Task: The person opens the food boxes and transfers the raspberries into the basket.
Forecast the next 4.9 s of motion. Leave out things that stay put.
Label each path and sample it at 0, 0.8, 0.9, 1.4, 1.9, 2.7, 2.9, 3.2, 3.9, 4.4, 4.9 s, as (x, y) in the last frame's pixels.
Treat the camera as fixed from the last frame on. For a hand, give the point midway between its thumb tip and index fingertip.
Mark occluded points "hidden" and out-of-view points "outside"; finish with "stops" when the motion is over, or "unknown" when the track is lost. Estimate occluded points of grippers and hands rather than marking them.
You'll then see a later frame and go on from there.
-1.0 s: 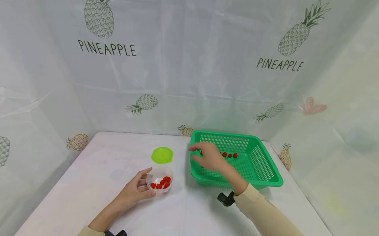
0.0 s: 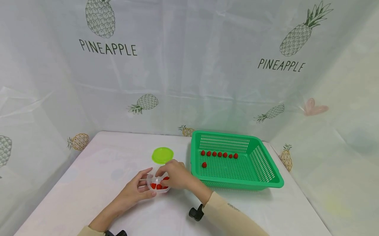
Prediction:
small red raspberry: (153, 186) (153, 186) (153, 186) (153, 185) (157, 175) (193, 152) (204, 151) (210, 155) (211, 161) (210, 164) (209, 166)
right hand: (158, 183) (154, 188) (153, 189) (153, 189) (157, 177) (193, 155) (204, 153) (212, 157) (213, 163) (211, 166) (211, 168)

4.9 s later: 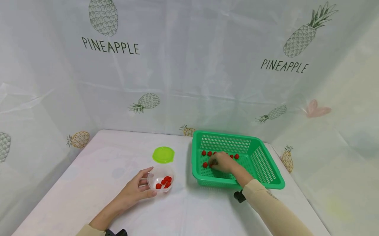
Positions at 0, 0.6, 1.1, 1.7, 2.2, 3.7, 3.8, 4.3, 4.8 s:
large red raspberry: (158, 186) (158, 186) (158, 186) (158, 186) (158, 186) (158, 186) (158, 186) (158, 186) (162, 172)
right hand: (212, 168) (212, 167) (211, 158) (190, 160) (170, 170) (157, 189) (157, 189) (158, 188) (161, 175)

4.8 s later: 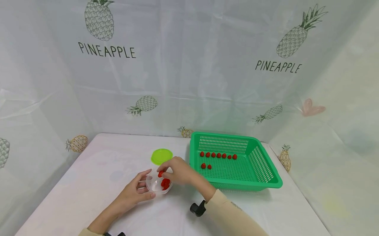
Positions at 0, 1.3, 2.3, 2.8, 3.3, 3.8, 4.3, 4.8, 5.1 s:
large red raspberry: (160, 174) (211, 153) (218, 162) (216, 165) stops
right hand: (159, 176) (212, 155) (219, 165) (218, 168) (218, 169) (219, 170) (213, 160) (184, 164) (169, 170)

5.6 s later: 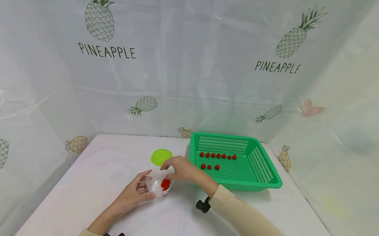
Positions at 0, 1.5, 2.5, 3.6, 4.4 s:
red raspberry: (163, 185) (163, 185) (162, 186) (162, 180) (200, 158)
right hand: (163, 176) (161, 185) (161, 185) (159, 180) (201, 159)

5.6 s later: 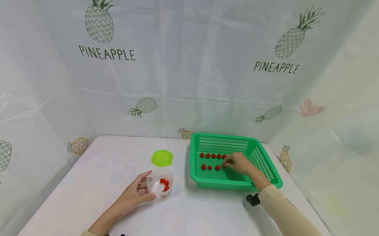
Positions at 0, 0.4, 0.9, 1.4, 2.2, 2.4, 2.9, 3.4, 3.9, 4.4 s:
right hand: (226, 167) (225, 169) (224, 169) (225, 170) (225, 166) (220, 160) (186, 166) (164, 179) (160, 183) (160, 185)

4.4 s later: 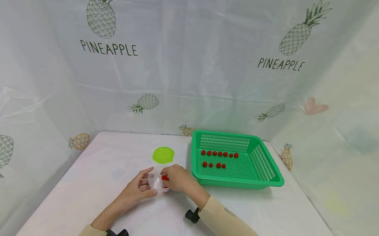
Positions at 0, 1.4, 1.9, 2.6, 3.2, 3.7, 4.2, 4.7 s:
red raspberry: (164, 178) (160, 180) (159, 179) (179, 159) (220, 153) (231, 160) (231, 162) (230, 165)
right hand: (162, 181) (159, 182) (159, 181) (178, 163) (220, 156) (233, 162) (233, 164) (232, 167)

